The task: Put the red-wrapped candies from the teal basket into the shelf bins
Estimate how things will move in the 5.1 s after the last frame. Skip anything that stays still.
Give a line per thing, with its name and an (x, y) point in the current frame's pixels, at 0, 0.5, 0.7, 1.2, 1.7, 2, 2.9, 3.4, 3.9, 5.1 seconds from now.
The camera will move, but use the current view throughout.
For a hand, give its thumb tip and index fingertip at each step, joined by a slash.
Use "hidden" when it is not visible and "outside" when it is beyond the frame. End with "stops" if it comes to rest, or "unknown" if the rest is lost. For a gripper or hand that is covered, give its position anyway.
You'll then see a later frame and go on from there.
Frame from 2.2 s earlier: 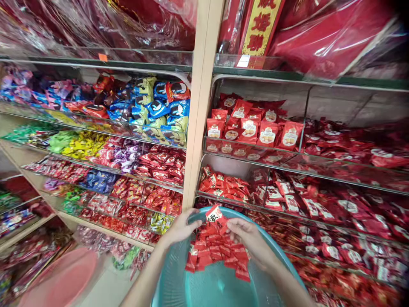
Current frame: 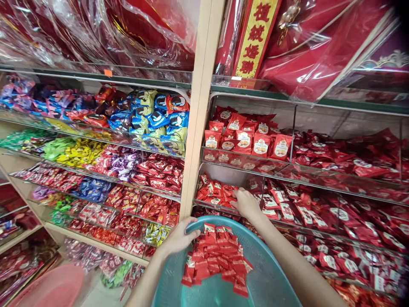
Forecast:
teal plastic basket: (222, 275) (221, 279) (220, 285) (225, 291) (228, 295) (229, 296) (227, 289) (221, 283) (221, 277) (223, 282)
small red candy packet: hidden (230, 208) (221, 231) (255, 271) (213, 299) (188, 291) (187, 268) (181, 267) stops
left hand: (199, 232)/(198, 222) (199, 232)/(199, 223) (199, 232)/(199, 222) (199, 232)/(199, 222) (200, 233)/(199, 223) (200, 233)/(199, 223) (200, 233)/(199, 224) (199, 232)/(199, 225) (199, 232)/(198, 226) (188, 216)/(196, 220)
right hand: (234, 201)/(235, 200) (240, 209)/(241, 214) (232, 230)/(235, 235) (266, 279)/(263, 270) (222, 301)/(222, 301) (192, 301)/(192, 298) outside/(183, 265) (220, 206)/(217, 212) (218, 201)/(226, 205) (197, 234)/(196, 239)

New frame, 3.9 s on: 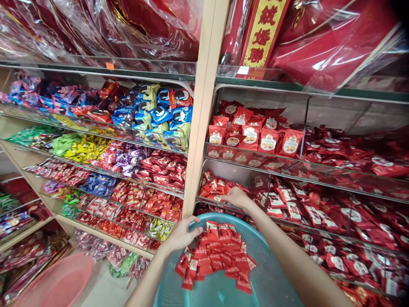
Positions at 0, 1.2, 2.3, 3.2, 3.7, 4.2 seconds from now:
teal plastic basket: (224, 273) (225, 278) outside outside outside outside
small red candy packet: hidden (194, 244) (231, 271) (231, 271) (231, 271) hidden
left hand: (202, 229)/(201, 223) (191, 212)/(198, 217) (240, 245)/(240, 254) (244, 238)/(244, 249) (282, 245)/(275, 249) (313, 242)/(303, 247)
right hand: (222, 198)/(230, 203) (199, 230)/(199, 235) (297, 260)/(296, 260) (297, 260)/(297, 257) (328, 258)/(325, 253) (325, 256)/(320, 249)

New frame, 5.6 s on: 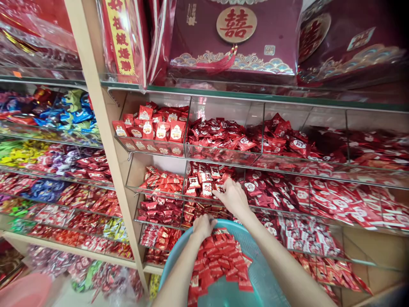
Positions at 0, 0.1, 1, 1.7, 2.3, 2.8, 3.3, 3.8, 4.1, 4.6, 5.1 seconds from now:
teal plastic basket: (224, 273) (224, 276) hidden outside (243, 303) (231, 288) (235, 274) (234, 271) (236, 276) (228, 286) (238, 291)
dark red and white candy packet: (220, 188) (220, 189) (214, 212) outside outside outside stops
dark red and white candy packet: hidden hidden hidden hidden hidden hidden hidden hidden hidden (217, 219) (209, 248)
right hand: (214, 188)/(223, 188) (215, 190)/(223, 189) (215, 223)/(222, 220) outside outside (216, 229)/(217, 232) (227, 183)/(226, 179) (223, 184)/(223, 168) (226, 186)/(223, 177) (220, 224)/(216, 219) (221, 263)/(212, 259)

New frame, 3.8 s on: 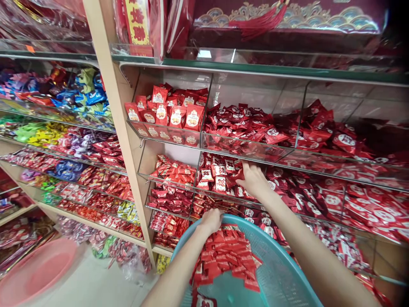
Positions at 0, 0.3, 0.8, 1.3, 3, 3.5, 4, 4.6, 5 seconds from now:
teal plastic basket: (243, 269) (245, 275) (236, 283) (247, 290) hidden (234, 270) (240, 280) (247, 293) (245, 282)
dark red and white candy packet: hidden hidden (235, 219) (222, 247) (210, 290) (210, 290) (210, 290) hidden hidden
dark red and white candy packet: hidden hidden hidden hidden (245, 191) (240, 198) (231, 215) (199, 306) outside
right hand: (238, 180)/(240, 162) (242, 182)/(240, 172) (235, 223)/(231, 217) (233, 263)/(224, 259) (242, 191)/(251, 188) (242, 204)/(243, 197) (236, 226)/(238, 218) outside/(204, 303) (208, 276)/(213, 262)

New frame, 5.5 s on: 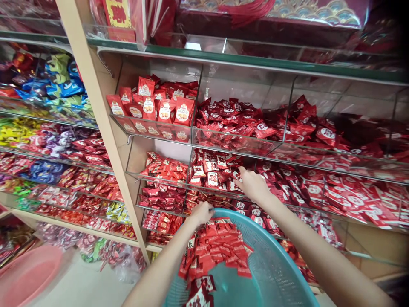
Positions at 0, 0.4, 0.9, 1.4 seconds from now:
teal plastic basket: (236, 266) (234, 271) (237, 280) outside
dark red and white candy packet: hidden (237, 176) (212, 258) outside
left hand: (214, 212)/(214, 213) (204, 219)/(209, 214) (197, 226)/(206, 213) (144, 245)/(161, 226)
right hand: (235, 179)/(239, 172) (238, 179)/(238, 173) (215, 264)/(206, 247) outside

